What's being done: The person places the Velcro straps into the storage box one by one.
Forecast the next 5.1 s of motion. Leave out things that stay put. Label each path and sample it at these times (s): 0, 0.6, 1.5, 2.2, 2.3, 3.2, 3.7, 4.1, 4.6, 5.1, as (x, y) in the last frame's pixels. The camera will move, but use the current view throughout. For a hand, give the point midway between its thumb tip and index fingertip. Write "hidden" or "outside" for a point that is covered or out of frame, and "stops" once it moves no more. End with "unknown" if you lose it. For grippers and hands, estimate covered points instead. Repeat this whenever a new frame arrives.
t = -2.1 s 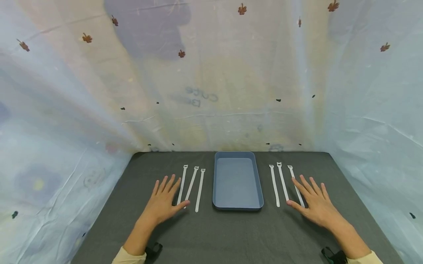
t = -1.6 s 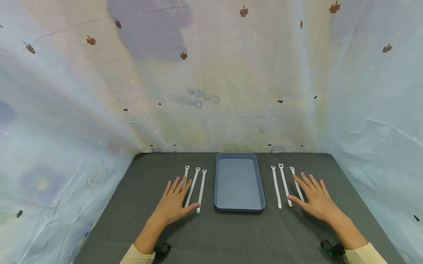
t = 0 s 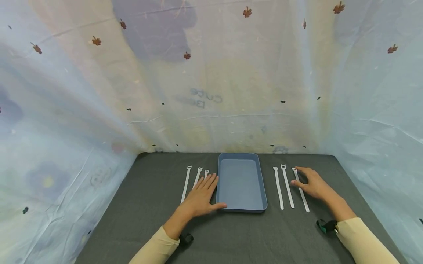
white Velcro strap: (301, 190) (301, 190) (301, 190) (301, 188) (302, 187) (301, 180) (293, 172) (282, 170) (269, 169) (253, 174)
right hand: (292, 176) (293, 174) (297, 174) (297, 176) (297, 175) (294, 163) (287, 158) (280, 157) (267, 157) (252, 163)

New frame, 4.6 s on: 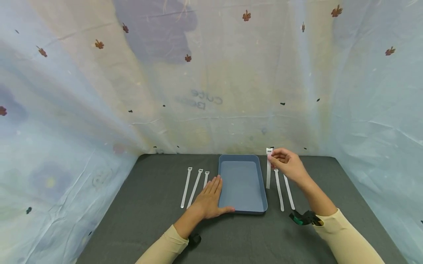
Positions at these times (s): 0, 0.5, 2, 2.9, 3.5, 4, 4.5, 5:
white Velcro strap: (269, 169) (253, 175) (233, 179) (226, 183) (224, 185) stops
right hand: (267, 158) (252, 164) (231, 165) (224, 169) (222, 172) stops

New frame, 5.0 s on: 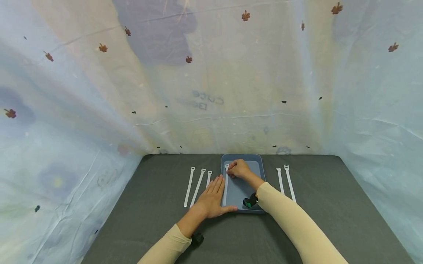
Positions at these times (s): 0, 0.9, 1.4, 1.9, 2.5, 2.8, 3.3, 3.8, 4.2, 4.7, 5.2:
right hand: (226, 172) (229, 168) (243, 165) (258, 164) (275, 166) (281, 168) (289, 172) (288, 174) stops

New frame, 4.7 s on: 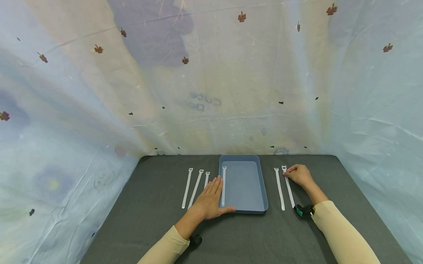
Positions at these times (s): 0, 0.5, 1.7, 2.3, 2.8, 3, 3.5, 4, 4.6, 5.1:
white Velcro strap: (289, 187) (291, 187) (293, 188) (294, 184) (287, 182) (282, 181) (270, 180) (256, 180) (244, 183) (239, 185)
right hand: (285, 175) (285, 175) (287, 173) (286, 166) (279, 161) (275, 160) (266, 158) (254, 159) (241, 163) (235, 165)

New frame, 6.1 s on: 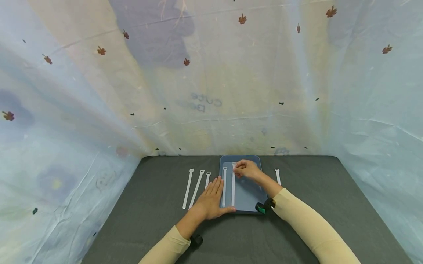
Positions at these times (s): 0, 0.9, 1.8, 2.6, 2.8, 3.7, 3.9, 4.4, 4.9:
right hand: (232, 170) (229, 173) (228, 174) (228, 174) (228, 174) (231, 172) (233, 171) (243, 168) (257, 168)

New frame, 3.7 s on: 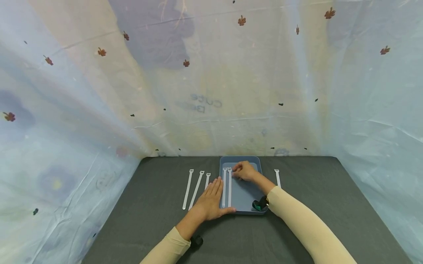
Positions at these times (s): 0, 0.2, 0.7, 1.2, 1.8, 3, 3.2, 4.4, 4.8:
right hand: (231, 173) (232, 172) (242, 169) (256, 168) (270, 168) (278, 175) stops

